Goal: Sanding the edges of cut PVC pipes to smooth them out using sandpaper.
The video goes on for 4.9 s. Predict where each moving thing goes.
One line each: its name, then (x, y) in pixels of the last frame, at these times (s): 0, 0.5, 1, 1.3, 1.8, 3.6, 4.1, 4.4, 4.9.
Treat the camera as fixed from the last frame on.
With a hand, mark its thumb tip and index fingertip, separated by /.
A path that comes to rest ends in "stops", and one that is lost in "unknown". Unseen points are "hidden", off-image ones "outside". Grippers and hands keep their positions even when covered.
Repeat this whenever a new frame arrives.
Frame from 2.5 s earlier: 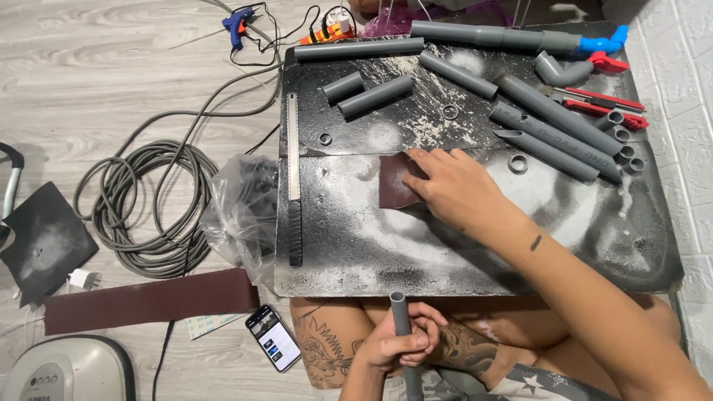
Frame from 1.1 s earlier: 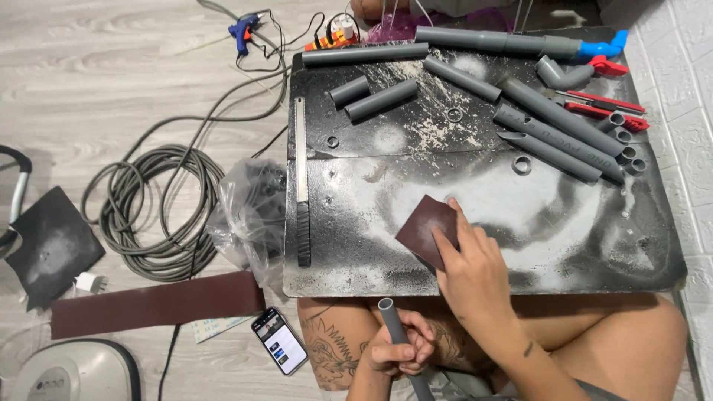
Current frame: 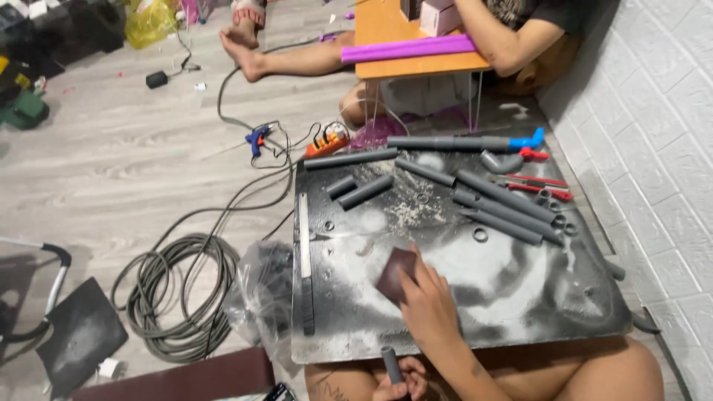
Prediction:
small brown sandpaper square: (398, 275) (451, 290) (459, 284) (459, 284) (442, 284) hidden hidden hidden (459, 301)
long gray PVC pipe: (394, 373) (403, 335) (452, 294) (448, 290) (467, 285) hidden hidden hidden (580, 279)
left hand: (404, 390)/(422, 369) (430, 340)/(437, 341) (461, 294)/(452, 252) (436, 301)/(420, 261) (437, 299)/(447, 281) unknown
right hand: (405, 301)/(398, 271) (465, 322)/(450, 300) (467, 325)/(455, 314) (466, 318)/(458, 308) (473, 309)/(455, 297) unknown

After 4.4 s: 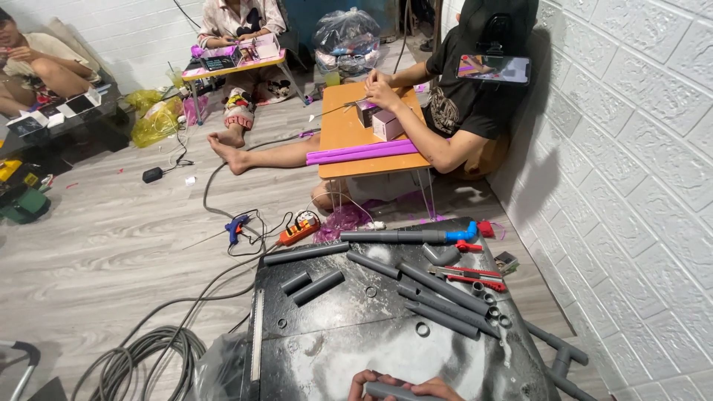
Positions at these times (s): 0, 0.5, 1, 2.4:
long gray PVC pipe: hidden outside outside (412, 399)

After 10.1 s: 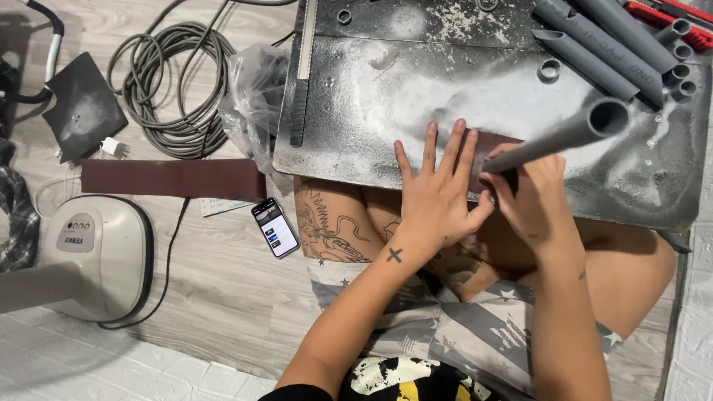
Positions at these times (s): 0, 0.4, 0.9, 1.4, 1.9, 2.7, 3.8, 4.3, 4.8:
long gray PVC pipe: (550, 140) (552, 140) (554, 138) (526, 149) (534, 137) (537, 127) (524, 142) (512, 137) (524, 128)
right hand: (487, 176)/(494, 159) (488, 175)/(494, 157) (492, 175)/(497, 160) (483, 178)/(488, 159) (489, 173)/(492, 152) (497, 168)/(498, 148) (494, 168)/(495, 157) (486, 167)/(490, 152) (491, 160)/(494, 146)

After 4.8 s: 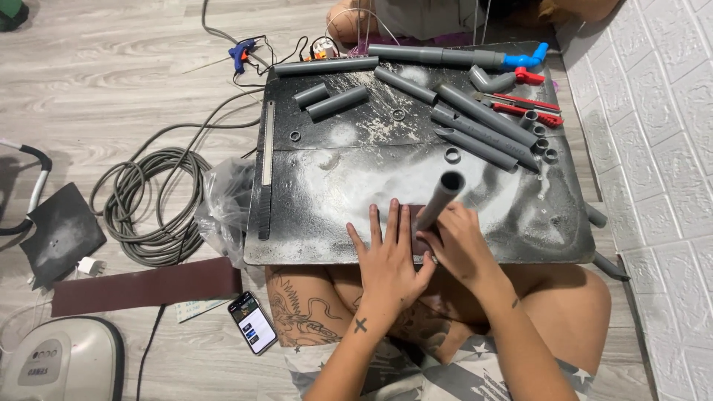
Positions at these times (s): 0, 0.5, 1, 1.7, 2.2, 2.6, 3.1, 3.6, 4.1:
long gray PVC pipe: (437, 204) (443, 194) (449, 202) (442, 201) (447, 201) (445, 197) (454, 210) (442, 215) (436, 213)
right hand: (419, 231)/(420, 220) (425, 225)/(424, 216) (428, 233)/(423, 220) (425, 235)/(426, 218) (428, 233)/(428, 222) (427, 227)/(425, 218) (435, 245)/(433, 229) (432, 245)/(427, 227) (428, 240)/(423, 224)

